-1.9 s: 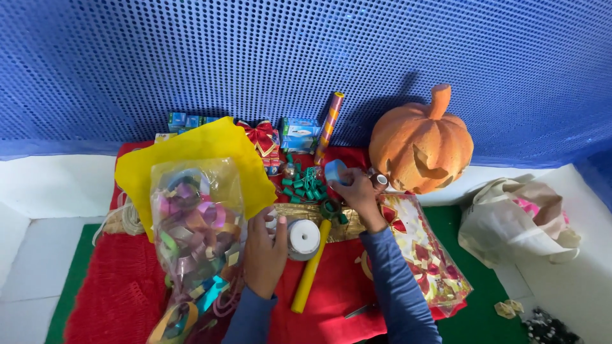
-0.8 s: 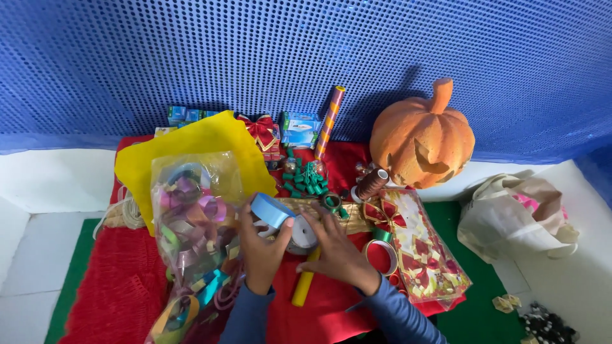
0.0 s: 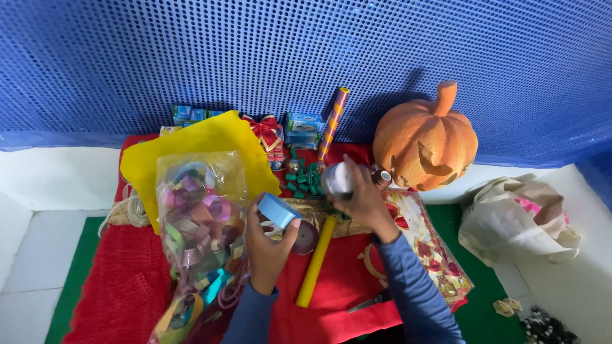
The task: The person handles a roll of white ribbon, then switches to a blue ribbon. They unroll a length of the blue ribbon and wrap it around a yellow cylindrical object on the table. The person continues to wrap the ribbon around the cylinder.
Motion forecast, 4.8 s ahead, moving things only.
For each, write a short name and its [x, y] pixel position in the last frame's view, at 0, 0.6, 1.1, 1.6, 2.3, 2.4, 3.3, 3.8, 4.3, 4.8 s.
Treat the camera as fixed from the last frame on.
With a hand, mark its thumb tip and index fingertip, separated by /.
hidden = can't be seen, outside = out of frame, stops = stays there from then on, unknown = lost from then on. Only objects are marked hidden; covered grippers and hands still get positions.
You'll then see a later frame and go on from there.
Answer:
light blue ribbon roll: [278, 211] [280, 211] [281, 212] [280, 213] [278, 210] [278, 210] [277, 211] [282, 214] [297, 214] [324, 228]
wide white ribbon spool: [337, 181] [342, 161] [335, 165] [335, 169] [342, 173] stops
thin white ribbon spool: [305, 238] [305, 238] [305, 238] [305, 238] [307, 229] [304, 235] [343, 167] [336, 163] [350, 159] [350, 159]
left hand: [296, 223]/[263, 195] [297, 224]/[265, 196] [298, 225]/[266, 197] [297, 224]/[266, 196] [295, 222]/[263, 196] [294, 222]/[263, 195] [293, 223]/[262, 197] [289, 223]/[271, 199] [315, 230]/[283, 195] [318, 241]/[317, 220]
right hand: [334, 206]/[346, 156] [330, 165]/[347, 145] [324, 174]/[339, 154] [330, 181]/[338, 159] [306, 254]/[298, 211] [302, 258]/[295, 209] [332, 180]/[344, 156] [328, 177]/[341, 155] [330, 232]/[324, 199] [330, 245]/[314, 212]

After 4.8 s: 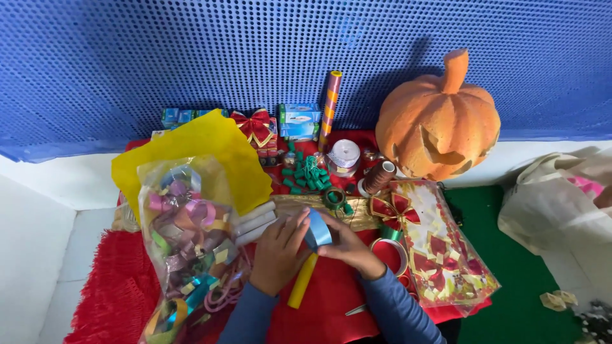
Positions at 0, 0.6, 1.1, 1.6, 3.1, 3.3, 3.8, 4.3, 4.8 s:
light blue ribbon roll: [317, 229] [310, 232] [302, 229] [292, 232] [290, 224] [294, 224] [297, 223] [293, 219] [294, 218]
left hand: [313, 242]/[309, 221] [290, 226]/[294, 206] [288, 224]/[294, 211] [290, 226]/[287, 216] [296, 231]/[284, 202] [304, 236]/[286, 202] [309, 237]/[288, 204] [304, 233]/[284, 202] [306, 237]/[283, 205]
right hand: [317, 250]/[306, 212] [304, 256]/[306, 206] [310, 251]/[305, 209] [315, 233]/[304, 224] [306, 237]/[309, 230] [310, 235]/[311, 233] [315, 235]/[317, 235] [309, 232]/[314, 225] [310, 229]/[316, 228]

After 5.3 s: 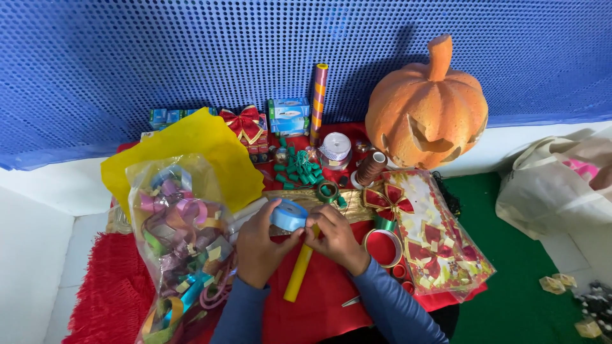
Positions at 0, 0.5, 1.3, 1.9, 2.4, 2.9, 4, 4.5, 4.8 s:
light blue ribbon roll: [290, 216] [285, 214] [286, 214] [285, 216] [290, 221] [283, 234] stops
left hand: [302, 231]/[278, 201] [297, 231]/[274, 199] [299, 230]/[275, 200] [298, 231]/[277, 199] [304, 236]/[289, 207] [295, 235]/[285, 231] [291, 235]/[280, 225] stops
right hand: [306, 225]/[309, 225] [304, 225]/[305, 222] [304, 222]/[303, 223] [300, 227]/[302, 227] [303, 228]/[303, 229] [297, 239]/[304, 241] [296, 239]/[302, 242] [296, 237]/[296, 233] [296, 241]/[299, 236]

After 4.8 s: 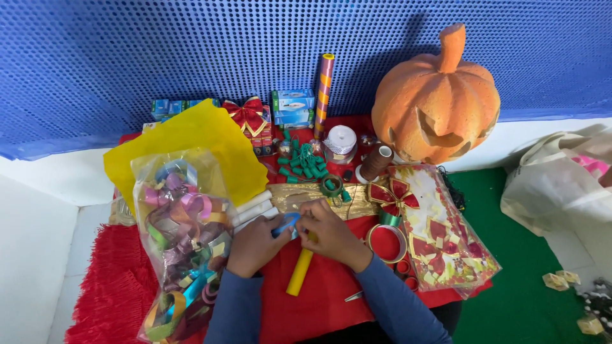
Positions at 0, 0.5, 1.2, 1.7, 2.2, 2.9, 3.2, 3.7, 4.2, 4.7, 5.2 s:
left hand: [292, 227]/[283, 217] [291, 227]/[283, 218] [292, 226]/[284, 217] [290, 227]/[283, 216] [293, 227]/[283, 216] [293, 228]/[283, 217] [293, 241]/[283, 212] [289, 251]/[288, 208] [307, 244]/[283, 201] [305, 240]/[285, 199] [307, 244]/[288, 199]
right hand: [299, 235]/[302, 230] [300, 234]/[300, 229] [297, 234]/[298, 231] [303, 231]/[305, 227] [315, 210]/[317, 210] [312, 218]/[305, 199] [321, 213]/[312, 198] [332, 207]/[320, 197] [336, 205]/[325, 193] [346, 204]/[334, 193] [357, 196]/[347, 185]

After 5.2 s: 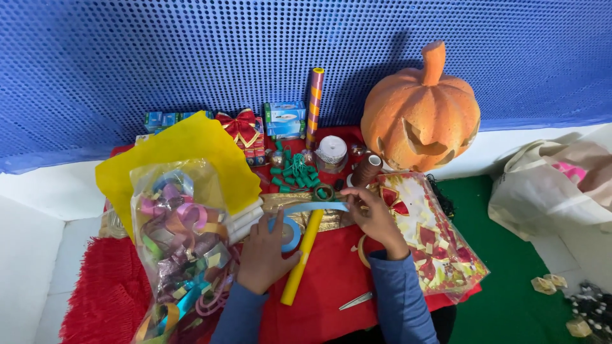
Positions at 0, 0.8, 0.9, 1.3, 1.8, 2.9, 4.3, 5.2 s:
light blue ribbon roll: [288, 234] [286, 225] [286, 226] [287, 225] [295, 221] [290, 227] stops
left hand: [302, 252]/[283, 208] [303, 234]/[301, 232] [303, 233]/[300, 230] [305, 236]/[302, 231] [314, 241]/[300, 229] [306, 233]/[308, 234] stops
right hand: [350, 204]/[340, 193] [314, 225]/[306, 216] [314, 224]/[307, 217] [311, 224]/[310, 222] [311, 222]/[310, 227] [325, 215]/[320, 217] [309, 228]/[309, 228] [314, 229]/[313, 231]

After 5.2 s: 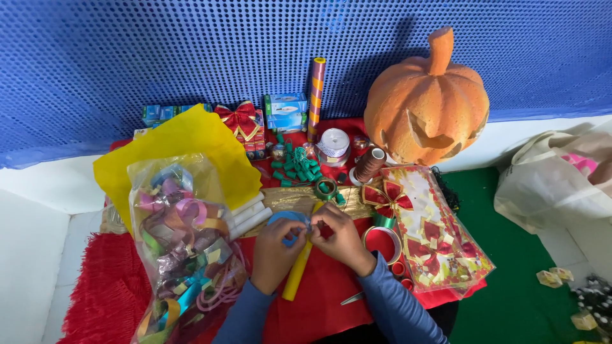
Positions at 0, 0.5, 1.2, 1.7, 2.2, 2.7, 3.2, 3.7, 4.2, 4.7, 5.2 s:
right hand: [314, 225]/[313, 227] [307, 226]/[307, 223] [312, 225]/[311, 229] [314, 221]/[310, 219] [308, 224]/[307, 219] [312, 218]/[315, 216] [308, 221]/[306, 217] [308, 221]/[307, 218] [313, 221]/[312, 220] [320, 217]/[321, 216] [304, 231]/[313, 216]

